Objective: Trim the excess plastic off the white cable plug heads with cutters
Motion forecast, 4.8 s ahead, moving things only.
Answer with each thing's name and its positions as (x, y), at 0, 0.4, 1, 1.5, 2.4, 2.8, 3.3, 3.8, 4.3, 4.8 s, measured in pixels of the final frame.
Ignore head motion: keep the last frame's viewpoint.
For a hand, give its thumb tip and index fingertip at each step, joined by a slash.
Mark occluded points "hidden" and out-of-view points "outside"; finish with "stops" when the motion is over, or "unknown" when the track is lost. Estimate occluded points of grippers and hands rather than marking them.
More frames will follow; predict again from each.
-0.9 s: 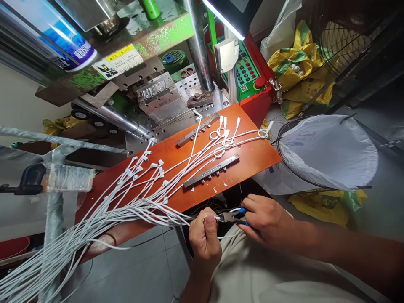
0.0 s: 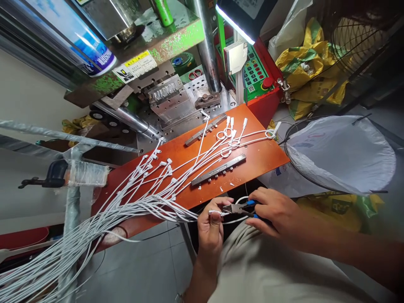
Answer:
white cable with plug head: (217, 213) (219, 213) (220, 213) (220, 205) (225, 211) (225, 211) (217, 209) (217, 203) (215, 199) (217, 197)
left hand: (214, 211)/(225, 221) (217, 212)/(228, 219) (219, 213)/(227, 219) (217, 202)/(226, 213) (218, 203)/(225, 219) (218, 203)/(224, 220) (214, 207)/(222, 218) (215, 201)/(223, 214) (211, 200)/(220, 212) (216, 195)/(222, 210)
right hand: (246, 220)/(258, 223) (246, 222)/(259, 222) (244, 220)/(254, 223) (244, 218)/(255, 228) (244, 213)/(256, 214) (246, 213)/(259, 218) (239, 223)/(248, 228) (238, 217)/(250, 231) (235, 218)/(245, 232) (239, 213)/(250, 228)

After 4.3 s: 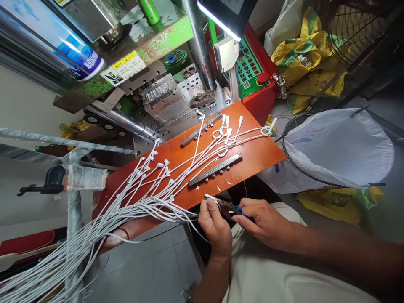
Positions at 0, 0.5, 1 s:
blue-handled cutters: (236, 210) (238, 206) (282, 173)
white cable with plug head: (212, 199) (215, 197) (189, 229)
left hand: (209, 200)/(218, 211) (212, 195)/(220, 209) (196, 222)/(200, 244)
right hand: (233, 217)/(243, 229) (236, 212)/(248, 226) (273, 184)/(290, 201)

